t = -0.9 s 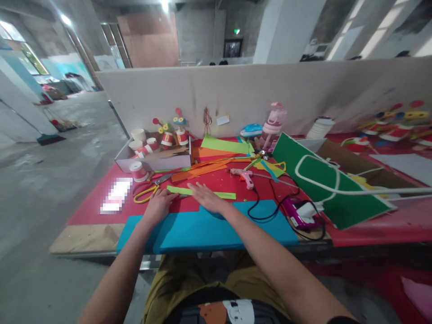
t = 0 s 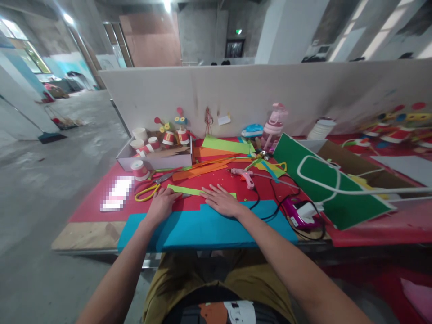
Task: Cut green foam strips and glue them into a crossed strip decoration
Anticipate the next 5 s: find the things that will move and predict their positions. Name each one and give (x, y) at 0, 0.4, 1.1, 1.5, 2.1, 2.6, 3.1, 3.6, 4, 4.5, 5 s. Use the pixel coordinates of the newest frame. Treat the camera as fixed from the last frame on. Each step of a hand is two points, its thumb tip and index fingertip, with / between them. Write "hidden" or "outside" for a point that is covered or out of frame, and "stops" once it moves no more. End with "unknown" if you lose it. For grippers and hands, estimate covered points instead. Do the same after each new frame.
red utility knife: (177, 196) (176, 198) (181, 199) (183, 199) (178, 194) (180, 196) (183, 195) (186, 196) (190, 196) (191, 197) (194, 196)
left hand: (173, 199)/(181, 194) (172, 200)/(180, 195) (176, 201)/(184, 195) (179, 201)/(187, 195) (175, 198)/(182, 192) (175, 198)/(183, 192) (177, 198)/(185, 192) (182, 199)/(190, 193) (184, 200)/(193, 194) (185, 199)/(192, 194) (189, 198)/(196, 193)

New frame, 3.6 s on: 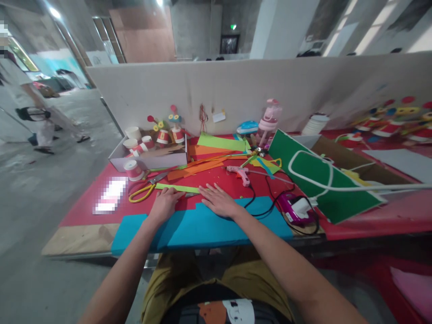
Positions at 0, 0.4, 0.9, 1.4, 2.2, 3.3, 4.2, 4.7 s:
red utility knife: (182, 195) (186, 195) (187, 196) (190, 195) (193, 197) (196, 198) hidden hidden
left hand: (177, 198)/(186, 192) (180, 199)/(189, 193) (181, 198)/(188, 193) (185, 197)/(192, 192) (190, 199)/(198, 193) (190, 201)/(199, 193) (194, 202)/(202, 194) (187, 202)/(196, 195)

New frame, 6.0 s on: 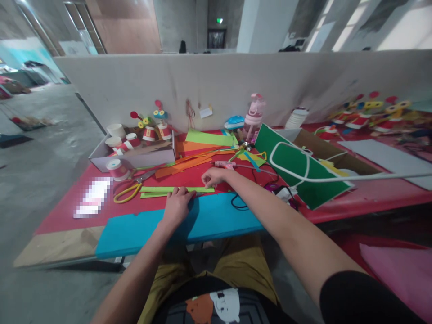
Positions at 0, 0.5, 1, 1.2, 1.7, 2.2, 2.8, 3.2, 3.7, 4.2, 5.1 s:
light green foam strip: (172, 194) (172, 196) (176, 191) (177, 190) (180, 187) hidden hidden hidden hidden hidden hidden
red utility knife: hidden hidden hidden hidden (196, 198) (177, 161) (178, 165) stops
left hand: (187, 199)/(195, 192) (188, 201)/(196, 193) (189, 201)/(197, 193) (190, 201)/(199, 193) (189, 203)/(198, 195) (175, 165)/(180, 159) (174, 184)/(178, 185) (174, 180)/(177, 185) (176, 182)/(177, 186) (181, 192)/(180, 186) (180, 188)/(180, 188)
right hand: (204, 192)/(207, 187) (205, 191)/(207, 187) (207, 189)/(206, 187) (207, 189)/(206, 187) (207, 189)/(207, 187) (175, 189)/(179, 180) (186, 185)/(186, 184) (188, 180)/(188, 182) (189, 182)/(190, 182) (192, 184)/(194, 184) (187, 186)/(189, 186)

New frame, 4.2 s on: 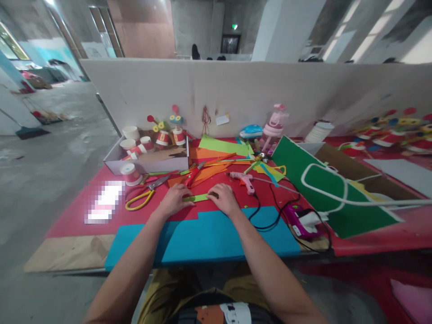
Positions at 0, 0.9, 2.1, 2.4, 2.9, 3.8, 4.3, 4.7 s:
light green foam strip: (197, 198) (197, 197) (198, 199) (198, 199) (197, 196) (205, 186) (197, 195) (196, 201)
left hand: (195, 204)/(193, 197) (193, 199)/(193, 199) (192, 203)/(195, 199) (193, 201)/(194, 200) (189, 195)/(191, 197) (200, 197)/(194, 196) (195, 191)/(195, 195) (193, 194)/(193, 195)
right hand: (206, 195)/(208, 196) (201, 197)/(203, 197) (200, 204)/(202, 195) (201, 200)/(203, 198) (204, 194)/(205, 193) (200, 187)/(198, 189) (199, 189)/(200, 194) (197, 193)/(197, 197)

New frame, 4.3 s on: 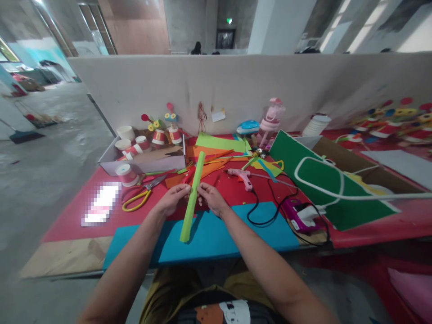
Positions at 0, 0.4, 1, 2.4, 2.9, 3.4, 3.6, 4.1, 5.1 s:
light green foam strip: (194, 193) (193, 199) (194, 204) (202, 216) (198, 216) (201, 189) (203, 191) (205, 195) (195, 199)
light green foam strip: hidden hidden (193, 206) (200, 216) (194, 216) (189, 184) (186, 168) (194, 171) (194, 171)
left hand: (192, 190)/(192, 194) (190, 193)/(190, 194) (195, 193)/(188, 194) (194, 192)/(191, 194) (190, 189)/(187, 191) (173, 180)/(169, 182) (174, 179)/(175, 180) (185, 191)/(186, 190) unknown
right hand: (196, 188)/(197, 192) (194, 191)/(194, 195) (197, 186)/(193, 191) (195, 190)/(199, 194) (195, 189)/(197, 193) (227, 178)/(231, 182) (225, 181)/(228, 183) (212, 192)/(212, 192) (201, 204)/(202, 199)

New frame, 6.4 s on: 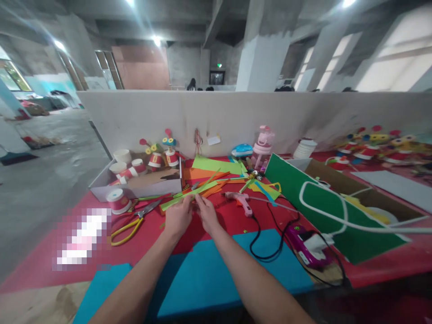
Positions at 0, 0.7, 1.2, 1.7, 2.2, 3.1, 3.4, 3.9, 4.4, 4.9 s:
light green foam strip: (193, 195) (197, 200) (195, 207) (196, 211) (198, 218) (197, 209) (200, 206) (212, 196) (222, 187) (223, 179)
left hand: (190, 206)/(191, 198) (198, 204)/(195, 209) (199, 207)/(199, 214) (201, 207)/(199, 216) (204, 213)/(204, 221) (200, 212)/(202, 214) (202, 215)/(203, 218) (204, 218)/(205, 222) (198, 209)/(194, 217) (195, 207)/(189, 214)
right hand: (196, 195)/(191, 198) (196, 196)/(191, 198) (202, 192)/(193, 191) (203, 192)/(197, 190) (219, 184)/(215, 183) (202, 193)/(200, 194) (207, 190)/(204, 192) (219, 184)/(217, 184) (227, 181)/(224, 182) (193, 202)/(194, 205)

